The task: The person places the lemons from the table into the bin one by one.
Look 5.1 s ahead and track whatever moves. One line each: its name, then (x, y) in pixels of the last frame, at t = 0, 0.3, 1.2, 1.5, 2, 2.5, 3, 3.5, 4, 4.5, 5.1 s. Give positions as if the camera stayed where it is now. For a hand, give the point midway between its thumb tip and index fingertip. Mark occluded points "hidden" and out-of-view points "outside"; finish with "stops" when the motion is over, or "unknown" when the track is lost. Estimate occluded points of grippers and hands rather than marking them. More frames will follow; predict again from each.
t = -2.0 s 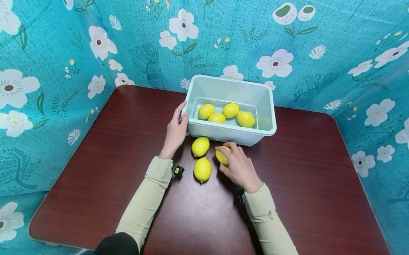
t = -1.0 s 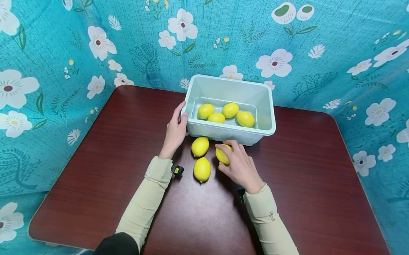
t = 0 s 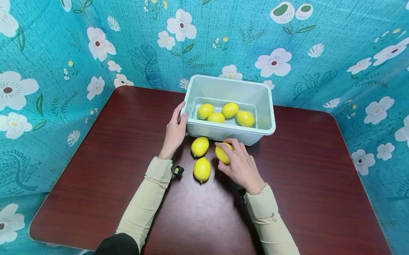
yellow lemon: (224, 153) (224, 153) (223, 151) (223, 150) (224, 149) (226, 147) (229, 144) (234, 139) (239, 131) (243, 126) (247, 118)
right hand: (222, 154) (222, 153) (223, 154) (223, 152) (223, 151) (224, 149) (226, 146) (230, 141) (236, 132) (240, 126) (246, 117)

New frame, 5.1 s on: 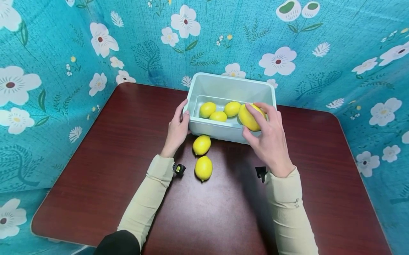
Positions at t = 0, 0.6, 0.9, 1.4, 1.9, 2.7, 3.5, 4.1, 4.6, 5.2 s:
yellow lemon: (251, 117) (251, 114) (250, 114) (248, 115) (247, 115) (243, 116) (250, 126) stops
right hand: (250, 116) (250, 113) (249, 113) (247, 114) (246, 114) (245, 115) (245, 118) (242, 121) (237, 126) (221, 141)

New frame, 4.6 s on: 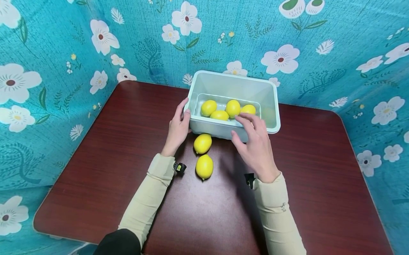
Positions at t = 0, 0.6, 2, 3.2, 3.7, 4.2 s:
right hand: (238, 125) (222, 140) (201, 164) (199, 168) stops

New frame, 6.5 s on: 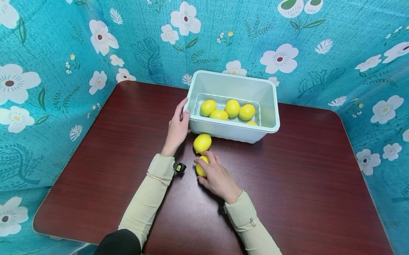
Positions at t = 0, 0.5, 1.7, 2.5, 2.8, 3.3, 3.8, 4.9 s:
yellow lemon: (203, 166) (203, 166) (204, 165) (205, 165) (206, 164) (206, 163) (208, 161) (211, 157)
right hand: (200, 169) (200, 170) (200, 169) (201, 167) (202, 167) (203, 165) (204, 162) (208, 158)

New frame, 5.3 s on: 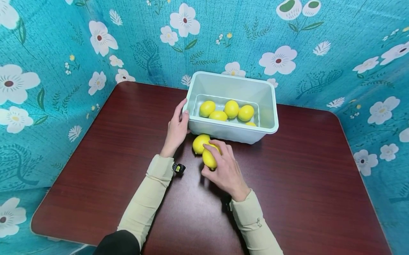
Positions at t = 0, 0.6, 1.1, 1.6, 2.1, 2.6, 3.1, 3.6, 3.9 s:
yellow lemon: (212, 157) (213, 154) (215, 150) (216, 147) (218, 143) (218, 138) (220, 132) (220, 125) (220, 122)
right hand: (208, 157) (211, 154) (212, 151) (214, 147) (216, 143) (216, 139) (218, 132) (220, 124) (220, 121)

